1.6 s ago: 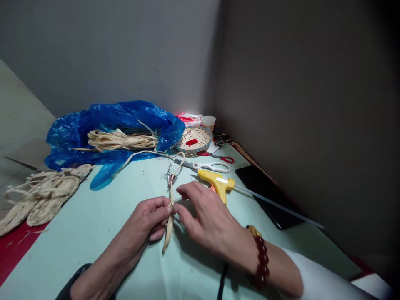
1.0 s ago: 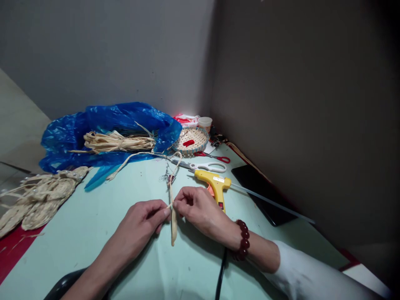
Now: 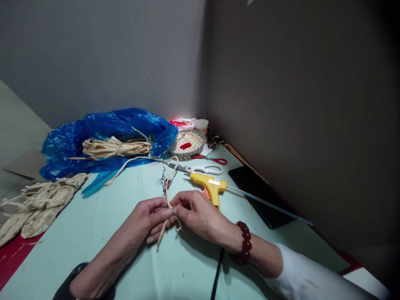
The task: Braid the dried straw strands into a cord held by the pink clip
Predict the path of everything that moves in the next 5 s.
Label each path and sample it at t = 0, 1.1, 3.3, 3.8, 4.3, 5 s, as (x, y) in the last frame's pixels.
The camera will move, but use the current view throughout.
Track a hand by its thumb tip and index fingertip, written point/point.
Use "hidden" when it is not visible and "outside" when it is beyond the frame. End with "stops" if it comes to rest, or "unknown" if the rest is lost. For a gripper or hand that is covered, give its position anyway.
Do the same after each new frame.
braided straw cord: (169, 206) (164, 209) hidden (164, 208) stops
long dried straw strand: hidden hidden hidden (238, 172) (192, 229) (189, 235)
left hand: (177, 210)/(172, 217) (168, 209)/(162, 220) unknown
right hand: (176, 210)/(171, 216) (166, 248)/(164, 249) unknown

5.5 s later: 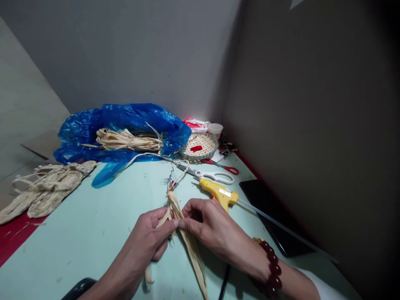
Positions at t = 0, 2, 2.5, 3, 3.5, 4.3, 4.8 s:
braided straw cord: (168, 212) (168, 213) (165, 214) (164, 208) (166, 204) stops
long dried straw strand: (189, 248) (185, 266) (186, 278) (180, 202) (184, 207) (189, 210) (190, 209)
left hand: (184, 217)/(178, 226) (182, 227)/(173, 233) (182, 225)/(172, 230) (167, 206)/(178, 206) (171, 207)/(175, 199) (177, 210)/(172, 214) (180, 212)/(174, 224)
right hand: (180, 221)/(186, 226) (304, 142)/(297, 135) (180, 287)/(180, 287) (185, 212)/(183, 225) (169, 224)/(170, 227) (184, 216)/(184, 232) (181, 212)/(180, 233)

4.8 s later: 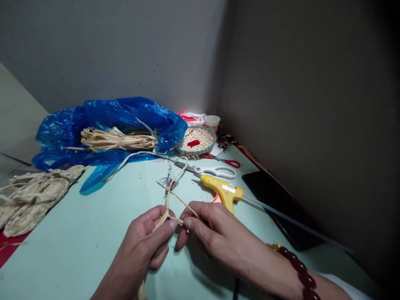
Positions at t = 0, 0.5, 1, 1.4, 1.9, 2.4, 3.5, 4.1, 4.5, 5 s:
long dried straw strand: (193, 212) (193, 215) (194, 214) (193, 210) (191, 213) (191, 217) (183, 226) (250, 226) stops
left hand: (182, 216)/(177, 229) (181, 215)/(176, 231) (181, 221)/(172, 229) (180, 218)/(177, 227) (183, 221)/(174, 230) (181, 218)/(175, 224) (183, 214)/(171, 230) (180, 218)/(172, 230) (176, 218)/(175, 229) (171, 219)/(173, 226)
right hand: (183, 217)/(184, 240) (189, 226)/(186, 241) (190, 225)/(187, 244) (191, 220)/(189, 235) (184, 228)/(187, 238) (188, 223)/(191, 236) (187, 232)/(201, 254) (196, 246)/(200, 258) (196, 250)/(206, 262) (193, 243)/(204, 259)

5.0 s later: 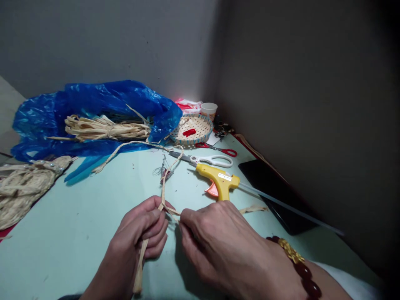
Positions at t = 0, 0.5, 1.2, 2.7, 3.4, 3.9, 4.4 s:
long dried straw strand: (247, 210) (247, 208) (248, 211) (243, 221) (250, 234) (246, 232) hidden
left hand: (164, 208)/(166, 215) (170, 209)/(172, 219) (164, 203)/(167, 218) (168, 210)/(165, 217) (161, 227)/(162, 231) (158, 248)/(169, 232) unknown
right hand: (187, 231)/(199, 245) (191, 237)/(204, 253) (188, 231)/(200, 248) (172, 211)/(170, 222) (173, 210)/(172, 218) (165, 215)/(166, 217) (175, 207)/(178, 211)

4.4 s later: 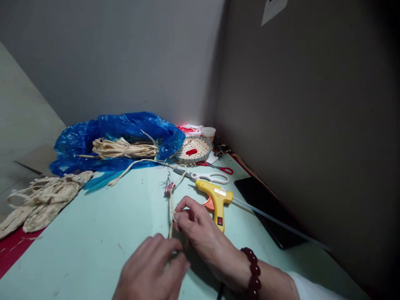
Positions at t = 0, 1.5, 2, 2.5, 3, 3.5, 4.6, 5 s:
long dried straw strand: hidden (266, 257) (230, 250) (182, 262) (173, 257) hidden (136, 277) (142, 280)
right hand: (176, 215)/(178, 219) (182, 221)/(183, 229) (171, 246)/(167, 245) (168, 218)/(171, 236) (175, 221)/(175, 234) (175, 222)/(170, 234) (174, 213)/(174, 223) (172, 216)/(169, 230)

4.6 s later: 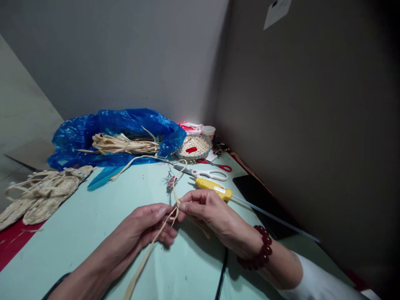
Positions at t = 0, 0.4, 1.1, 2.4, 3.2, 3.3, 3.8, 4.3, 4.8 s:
braided straw cord: (177, 203) (174, 205) (175, 212) (172, 214) (173, 211) (174, 209) (176, 214) (174, 215) (173, 217)
long dried straw strand: (144, 262) (149, 265) hidden hidden (179, 262) (181, 259) (181, 265) (176, 267) (183, 266)
left hand: (171, 208)/(179, 219) (181, 212)/(182, 221) (179, 214)/(173, 227) (175, 219)/(173, 232) (179, 231)/(174, 252) (172, 218)/(170, 227) (181, 221)/(178, 232) (181, 221)/(171, 233) (181, 217)/(171, 235)
right hand: (179, 205)/(178, 215) (176, 207)/(174, 220) (188, 233)/(184, 233) (175, 218)/(176, 231) (175, 218)/(172, 228) (177, 215)/(173, 228) (179, 220)/(179, 212) (193, 236)/(183, 228) (177, 248)/(177, 259)

